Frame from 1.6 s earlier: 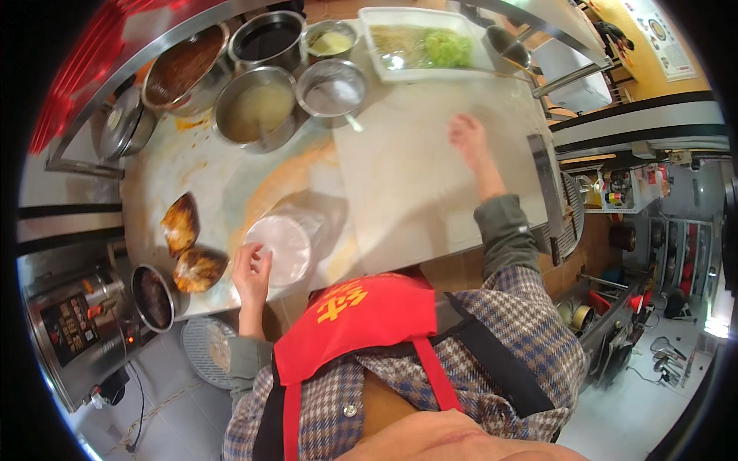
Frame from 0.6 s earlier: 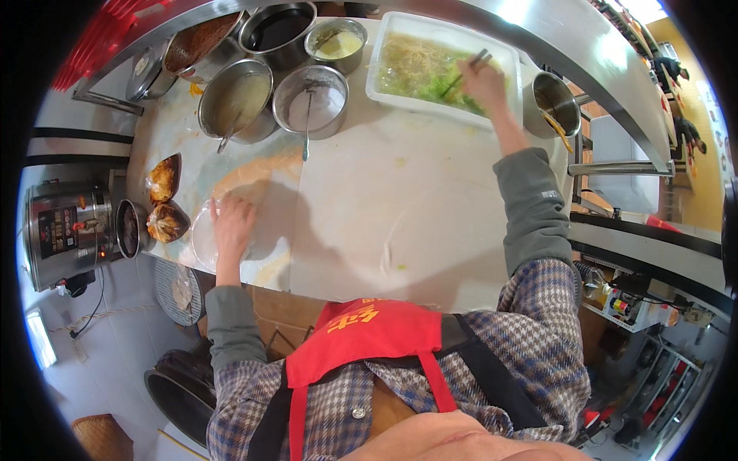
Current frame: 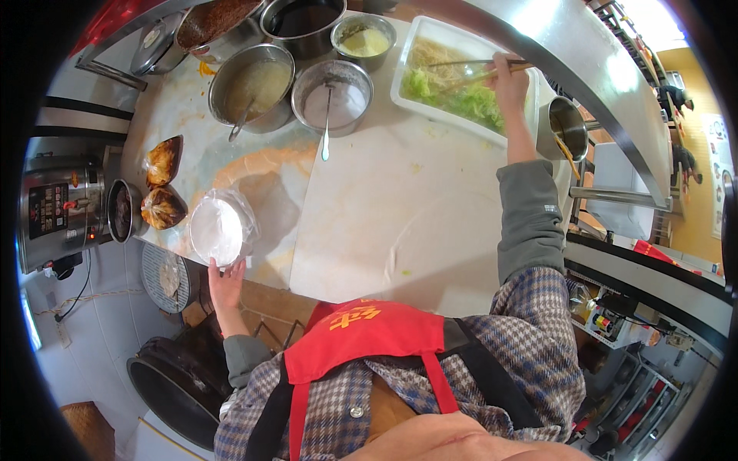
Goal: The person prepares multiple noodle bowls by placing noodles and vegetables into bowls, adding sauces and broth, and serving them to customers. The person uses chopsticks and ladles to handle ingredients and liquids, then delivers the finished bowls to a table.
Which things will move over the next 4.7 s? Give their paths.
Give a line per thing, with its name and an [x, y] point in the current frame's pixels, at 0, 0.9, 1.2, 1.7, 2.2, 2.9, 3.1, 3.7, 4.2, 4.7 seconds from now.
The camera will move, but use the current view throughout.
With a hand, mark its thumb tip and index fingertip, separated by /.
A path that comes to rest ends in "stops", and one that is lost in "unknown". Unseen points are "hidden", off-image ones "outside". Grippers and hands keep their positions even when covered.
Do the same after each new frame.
white disposable bowl: [220, 229] [398, 148] [398, 150] [393, 145] [396, 140] [396, 140] [396, 140] [405, 144] [397, 150] [420, 172]
clear plastic bag: [224, 228] [405, 149] [405, 151] [400, 146] [400, 142] [399, 142] [399, 142] [406, 148] [399, 153] [422, 175]
dark chopstick: [476, 62] [500, 90] [488, 83] [502, 92] [470, 128] [474, 76] [491, 87] [504, 178] [503, 210] [542, 229]
light wooden chopstick: [482, 76] [485, 90] [478, 82] [491, 91] [460, 120] [470, 77] [484, 85] [473, 146] [464, 166] [504, 190]
portion of bean sprouts and greens: hidden hidden hidden [437, 79] [398, 140] [396, 140] [398, 140] [403, 151] [396, 152] [418, 172]
left hand: [211, 260]/[219, 253] [383, 167]/[371, 152] [382, 170]/[369, 154] [380, 165]/[363, 148] [375, 158]/[366, 139] [373, 168]/[357, 163] [384, 160]/[375, 147] [388, 166]/[386, 147] [380, 170]/[377, 151] [394, 190]/[392, 167]
right hand: [497, 56]/[494, 60] [496, 81]/[490, 82] [486, 75]/[483, 77] [493, 80]/[488, 82] [467, 107]/[463, 110] [482, 65]/[478, 67] [505, 78]/[501, 79] [490, 138]/[486, 139] [469, 163]/[466, 167] [555, 253]/[551, 245]

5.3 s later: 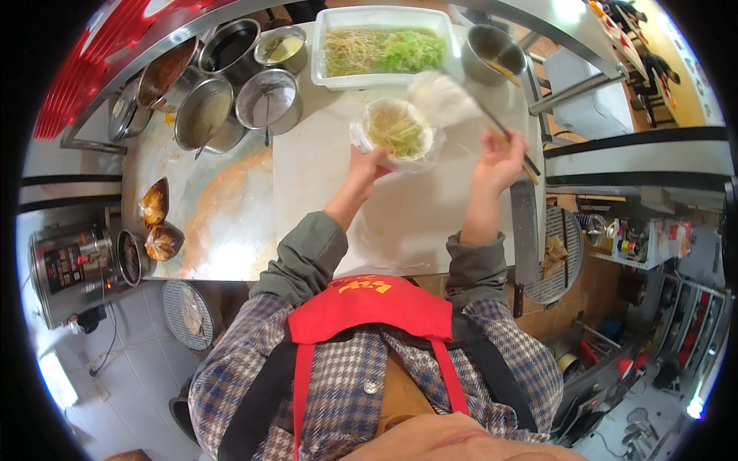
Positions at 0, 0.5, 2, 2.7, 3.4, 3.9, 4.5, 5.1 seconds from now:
white disposable bowl: [397, 131] [317, 156] [254, 172] [248, 161] [242, 183] [202, 189] [192, 172] [187, 171]
clear plastic bag: [397, 135] [321, 156] [257, 173] [250, 162] [247, 184] [204, 190] [194, 173] [188, 173]
dark chopstick: [490, 119] [446, 58] [428, 136] stops
light wooden chopstick: [494, 134] [485, 68] [438, 78] stops
bunch of white noodles: [441, 99] [320, 154] [263, 173] [260, 163] [257, 181] [217, 183] [207, 165] [202, 167]
long metal seasoning spoon: [263, 119] [263, 119] [302, 69] [309, 42] [246, 108] hidden hidden [251, 119]
metal broth ladle: [203, 144] [203, 144] [203, 144] [203, 144] [203, 144] [212, 115] [156, 140] [223, 58]
left hand: [384, 151]/[377, 135] [310, 188]/[295, 169] [241, 197]/[238, 186] [232, 187]/[232, 173] [225, 209]/[232, 193] [189, 212]/[194, 196] [179, 194]/[185, 182] [173, 194]/[179, 180]
right hand: [518, 137]/[510, 136] [448, 59]/[451, 63] [336, 62]/[330, 65] [334, 31]/[331, 36] [254, 115]/[239, 107] [226, 102]/[232, 100] [185, 132]/[186, 129] [242, 38]/[248, 39]

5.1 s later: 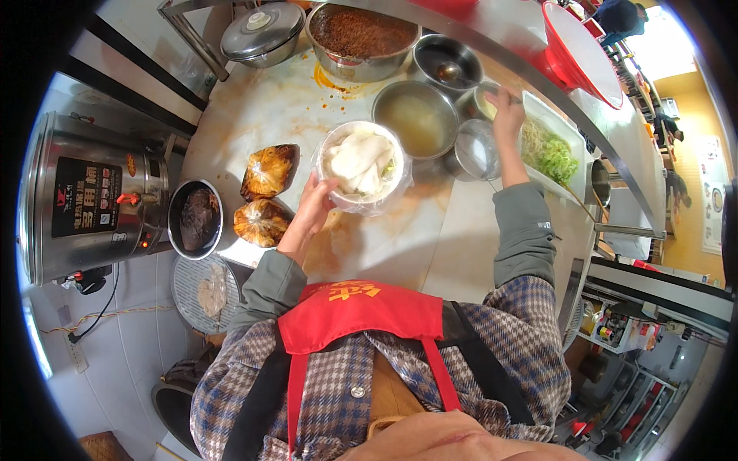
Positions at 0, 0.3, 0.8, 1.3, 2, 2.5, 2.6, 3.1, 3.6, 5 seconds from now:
white disposable bowl: [362, 164] [363, 160] [347, 160] [316, 158] [330, 114] [329, 97] [332, 96] [333, 100] [227, 175] [192, 206]
clear plastic bag: [363, 167] [366, 164] [348, 162] [319, 160] [332, 116] [331, 98] [332, 97] [334, 102] [230, 177] [194, 207]
bunch of white noodles: [360, 161] [362, 158] [345, 159] [316, 155] [327, 112] [327, 95] [330, 95] [332, 101] [227, 175] [191, 205]
metal broth ladle: [477, 89] [469, 101] [412, 138] [413, 145] [414, 155] stops
metal chili oil ladle: hidden hidden hidden [359, 36] [377, 34] [373, 34] [377, 56] [388, 75] [329, 46] [352, 36]
red boiler tap handle: [128, 198] [128, 198] [128, 198] [128, 198] [128, 198] [128, 198] [128, 198] [128, 198] [128, 198] [150, 199]
left hand: [333, 180]/[332, 163] [336, 177]/[334, 162] [321, 180]/[318, 164] [291, 184]/[289, 164] [307, 133]/[307, 124] [312, 110]/[313, 109] [313, 108]/[314, 108] [310, 119]/[309, 112] [222, 205]/[217, 194] [199, 227]/[194, 220]
right hand: [503, 88]/[498, 89] [517, 114]/[509, 113] [434, 164]/[415, 152] [344, 34]/[349, 39] [396, 21]/[389, 26] [421, 35]/[414, 37] [421, 59]/[412, 60] [453, 84]/[444, 81] [328, 49]/[335, 32] [164, 194]/[150, 196]

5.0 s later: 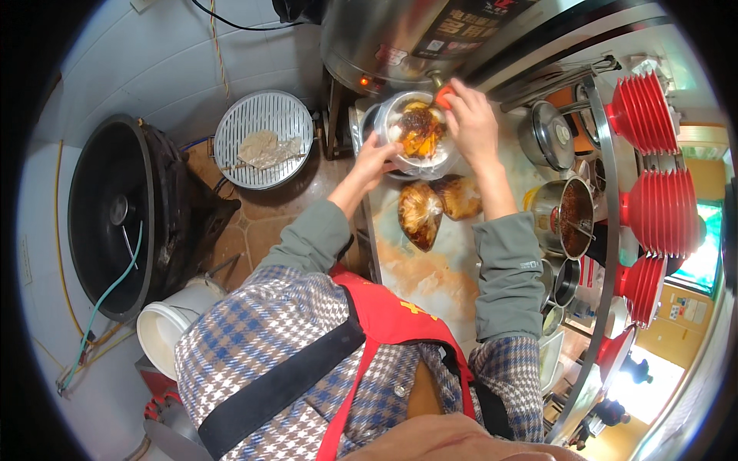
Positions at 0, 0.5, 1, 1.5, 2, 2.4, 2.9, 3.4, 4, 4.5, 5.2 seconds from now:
white disposable bowl: [416, 130] [415, 131] [415, 130] [414, 130] [417, 132] [418, 130] [417, 131] [428, 236] [435, 294] stops
clear plastic bag: [416, 133] [415, 133] [415, 132] [414, 132] [416, 134] [417, 132] [416, 132] [426, 235] [441, 298] [454, 318] [467, 339]
bunch of white noodles: [417, 129] [416, 131] [415, 129] [414, 128] [417, 132] [417, 130] [415, 130] [424, 231] [440, 299] hidden hidden
red boiler tap handle: [444, 97] [445, 96] [447, 96] [446, 95] [449, 93] [452, 88] [453, 84] [456, 77] stops
left hand: [400, 146]/[395, 132] [399, 147]/[391, 132] [399, 148]/[389, 131] [397, 148]/[387, 131] [400, 149]/[392, 135] [400, 146]/[392, 134] [397, 144]/[390, 132] [399, 238]/[404, 223] [415, 272]/[411, 267] [451, 305]/[452, 301] [449, 339]/[477, 329]
right hand: [449, 112]/[448, 96] [450, 108]/[450, 96] [452, 107]/[452, 96] [451, 108]/[451, 96] [452, 105]/[453, 92] [454, 98]/[453, 86] [460, 95]/[459, 83] [467, 255]/[453, 243] [481, 322]/[489, 316] [492, 339]/[505, 325] [518, 342]/[530, 317]

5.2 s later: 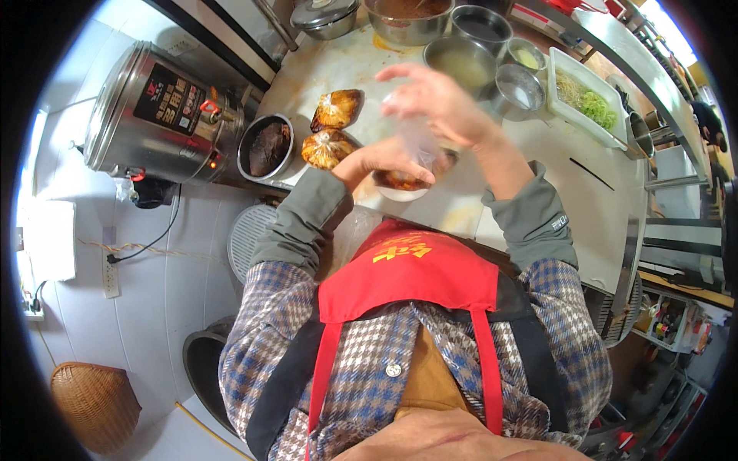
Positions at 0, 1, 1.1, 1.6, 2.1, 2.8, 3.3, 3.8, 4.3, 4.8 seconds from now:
clear plastic bag: [415, 164] [460, 168] [461, 162] [459, 185] [459, 187] [463, 193] [463, 172] [377, 124] stops
clear plastic bag: hidden hidden hidden hidden hidden hidden hidden hidden [64, 241] [199, 155]
left hand: [428, 182]/[443, 145] [461, 151]/[462, 148] [461, 153]/[461, 154] [462, 175]/[464, 175] [466, 180]/[464, 181] [476, 181]/[478, 185] [465, 158]/[466, 150] [227, 150]/[211, 133] [66, 228]/[64, 229] [228, 174]/[234, 165]
right hand: [407, 104]/[388, 82] [498, 166]/[493, 159] [488, 208]/[489, 207] [471, 181]/[479, 170] [469, 178]/[474, 172] [482, 181]/[483, 180] [470, 144]/[474, 141] [383, 110]/[391, 105] [417, 148]/[423, 140] [411, 209]/[417, 199]

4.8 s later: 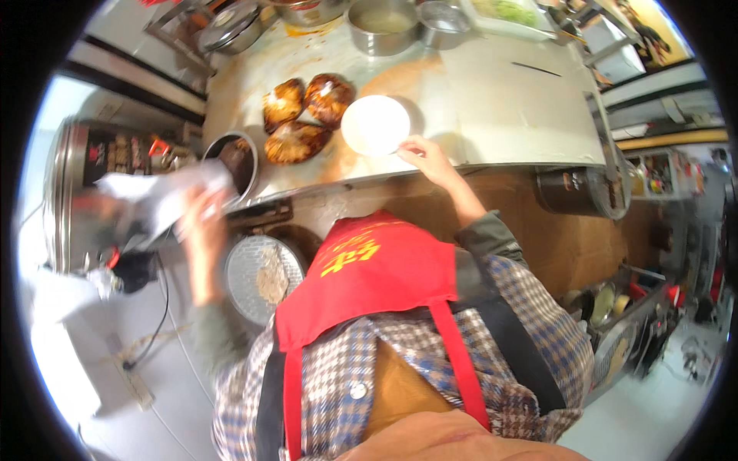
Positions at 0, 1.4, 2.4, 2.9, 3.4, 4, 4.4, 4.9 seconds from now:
dark chopstick: [536, 69] [536, 69] [536, 69] [536, 69] [536, 69] [535, 49] [540, 28] [507, 25]
clear plastic bag: [167, 196] [376, 134] stops
red and white serving bowl: hidden hidden outside [458, 95] [456, 74] stops
long steel cleaver: [602, 138] [602, 138] [602, 138] [598, 140] [609, 160] [575, 122] [570, 101] [556, 76]
left hand: [205, 204]/[206, 193] [340, 126]/[344, 129] outside [443, 126]/[429, 119] [508, 74]/[509, 66] [511, 66]/[511, 69] [549, 48]/[540, 28] [496, 66]/[496, 68]
right hand: [402, 155]/[401, 146] [407, 115]/[413, 120] [531, 105]/[528, 105] [600, 192]/[607, 186] [606, 200]/[604, 207] [604, 167]/[606, 161] [596, 123]/[595, 117] [577, 92]/[574, 90]

